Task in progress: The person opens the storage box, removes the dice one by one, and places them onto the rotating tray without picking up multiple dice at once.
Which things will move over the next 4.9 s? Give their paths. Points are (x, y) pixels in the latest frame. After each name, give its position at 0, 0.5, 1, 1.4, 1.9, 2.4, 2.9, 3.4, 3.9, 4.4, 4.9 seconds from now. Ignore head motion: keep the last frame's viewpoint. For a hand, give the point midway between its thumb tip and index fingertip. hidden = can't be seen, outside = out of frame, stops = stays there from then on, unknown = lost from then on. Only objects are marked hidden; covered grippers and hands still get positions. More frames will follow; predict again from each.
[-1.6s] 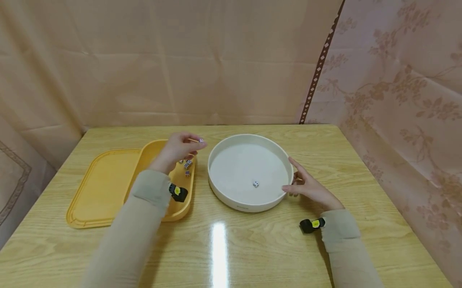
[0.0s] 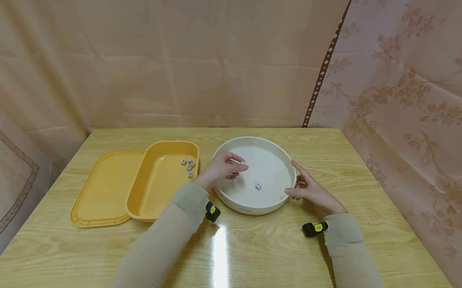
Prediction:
small white die: (243, 163) (243, 167) (245, 169) (244, 170) (244, 169) (245, 175) (247, 180) stops
left hand: (247, 165) (247, 169) (248, 172) (247, 173) (247, 172) (248, 171) (247, 166) (245, 158) (226, 144) (203, 146) (191, 158)

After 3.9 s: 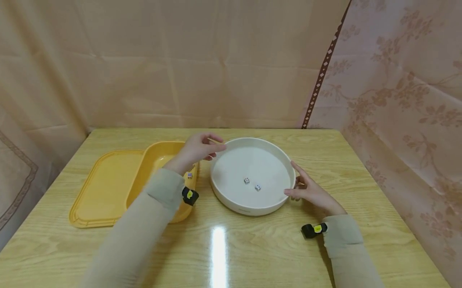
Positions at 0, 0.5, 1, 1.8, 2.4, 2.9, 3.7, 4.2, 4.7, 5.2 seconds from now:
small white die: (190, 175) (190, 175) (190, 175) (190, 175) (190, 175) (189, 174) (188, 174) (188, 168) (190, 159) (197, 146)
left hand: (226, 144) (203, 146) (190, 158) (193, 178) (192, 179) (192, 179) (190, 178) (189, 172) (193, 161) (199, 148)

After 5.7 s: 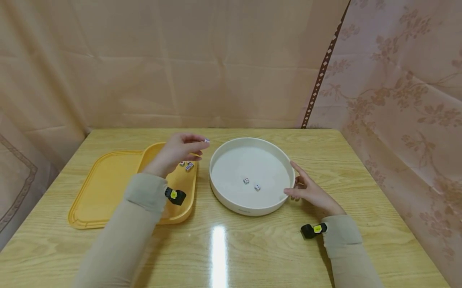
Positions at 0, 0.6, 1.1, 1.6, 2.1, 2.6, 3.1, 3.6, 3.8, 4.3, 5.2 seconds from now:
small white die: (206, 142) (224, 144) (232, 145) (237, 149) (242, 153) (244, 154) (244, 158) (245, 162) (245, 164) (245, 165) (252, 172)
left hand: (208, 143) (225, 146) (234, 147) (239, 150) (244, 154) (245, 156) (246, 159) (246, 163) (247, 165) stops

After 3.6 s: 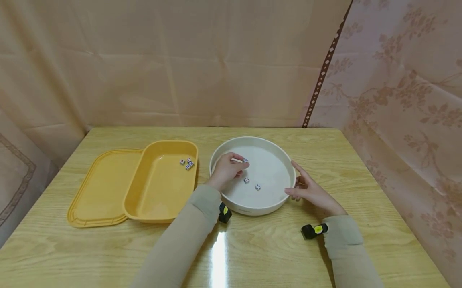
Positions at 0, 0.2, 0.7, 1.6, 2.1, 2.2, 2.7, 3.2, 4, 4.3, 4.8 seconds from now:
small white die: (245, 161) (245, 163) (245, 165) (252, 171) stops
left hand: (247, 163) (247, 164) (247, 166) (247, 168) (245, 158) (245, 156) (242, 145) (226, 137) (200, 139) (193, 141) (189, 149)

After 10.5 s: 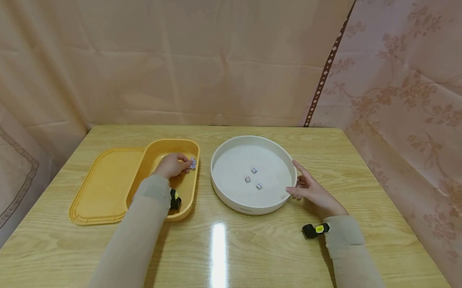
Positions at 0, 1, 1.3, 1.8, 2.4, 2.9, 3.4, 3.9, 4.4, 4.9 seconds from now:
small white die: (191, 162) (189, 154) (194, 149) (204, 143) (221, 139) (235, 151) (239, 162) (239, 163) (239, 165) hidden
left hand: (191, 165) (194, 156) (198, 150) (208, 144) (225, 141) (240, 152) (244, 164) (243, 166) (242, 168) (242, 164)

